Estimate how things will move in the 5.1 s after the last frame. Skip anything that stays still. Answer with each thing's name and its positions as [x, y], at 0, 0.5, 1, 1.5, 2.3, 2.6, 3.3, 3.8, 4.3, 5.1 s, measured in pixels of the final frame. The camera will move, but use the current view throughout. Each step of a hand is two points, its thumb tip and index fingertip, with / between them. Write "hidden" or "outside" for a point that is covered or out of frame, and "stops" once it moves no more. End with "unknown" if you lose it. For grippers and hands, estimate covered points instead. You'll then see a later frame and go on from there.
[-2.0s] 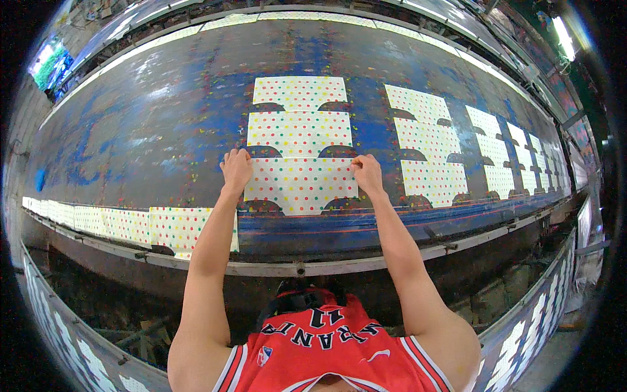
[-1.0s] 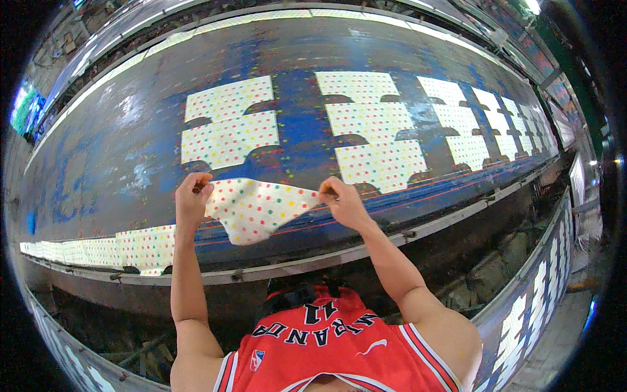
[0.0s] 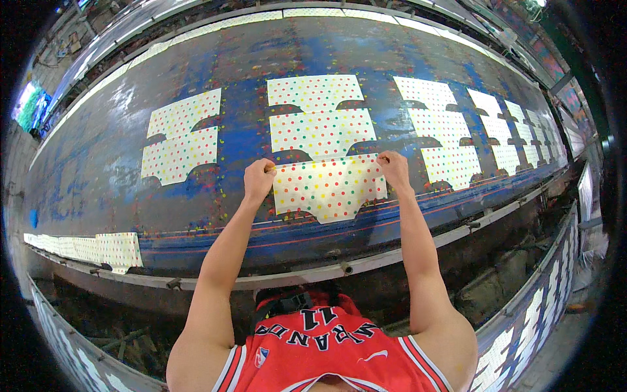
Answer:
white polka-dot fabric piece: [329, 188] [329, 186] [342, 192] [254, 183] [174, 240] [171, 248] [179, 255] [181, 252] [183, 250] [177, 251]
left hand: [274, 172]/[271, 165] [272, 168]/[270, 165] [294, 205]/[295, 203] [192, 195]/[190, 190] [138, 230]/[136, 225] [138, 237]/[136, 230] [144, 248]/[144, 243] [145, 240]/[145, 237] [145, 235]/[145, 231] [147, 162]/[147, 160]
right hand: [380, 160]/[381, 157] [375, 157]/[376, 153] [374, 156]/[374, 153] [343, 154]/[342, 151] [224, 223]/[222, 217] [220, 228]/[219, 220] [228, 236]/[226, 224] [225, 239]/[225, 227] [227, 235]/[233, 218] [224, 176]/[227, 171]

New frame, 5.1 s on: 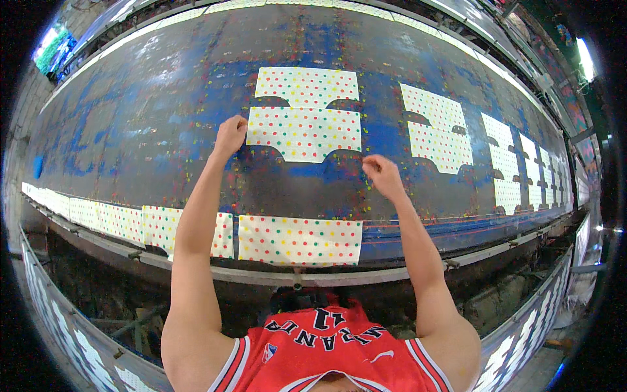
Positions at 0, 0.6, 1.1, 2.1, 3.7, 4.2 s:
white polka-dot fabric piece: [305, 132] [304, 135] [304, 118] [308, 88] [412, 242] [423, 242]
left hand: [245, 126]/[244, 123] [254, 111]/[252, 108] [247, 92]/[247, 87] [262, 71]/[263, 68] [350, 206]/[343, 200] [347, 225]/[333, 215]
right hand: [365, 167]/[366, 162] [356, 115]/[358, 113] [363, 97]/[365, 95] [353, 71]/[355, 70] [443, 211]/[444, 206] [445, 228]/[448, 211]

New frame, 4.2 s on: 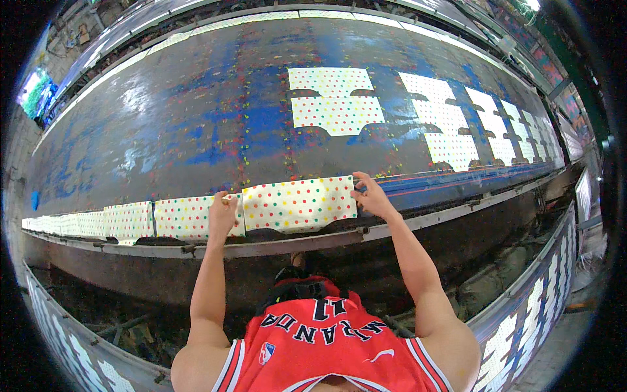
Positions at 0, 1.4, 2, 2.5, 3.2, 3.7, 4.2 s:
white polka-dot fabric piece: [299, 204] [298, 177] stops
white polka-dot fabric piece: [338, 114] [338, 114] [335, 120] [339, 114] [327, 88] [330, 83] [357, 95]
left hand: [235, 200]/[227, 194] [268, 125]/[267, 109] [287, 105]/[284, 104] [291, 96]/[289, 96] [282, 76]/[278, 75] [290, 75]/[289, 75] [300, 97]/[299, 95]
right hand: [352, 193]/[356, 175] [373, 117]/[373, 114] [374, 100]/[374, 98] [371, 99]/[370, 98] [359, 72]/[360, 72] [360, 71]/[361, 71] [401, 94]/[402, 92]

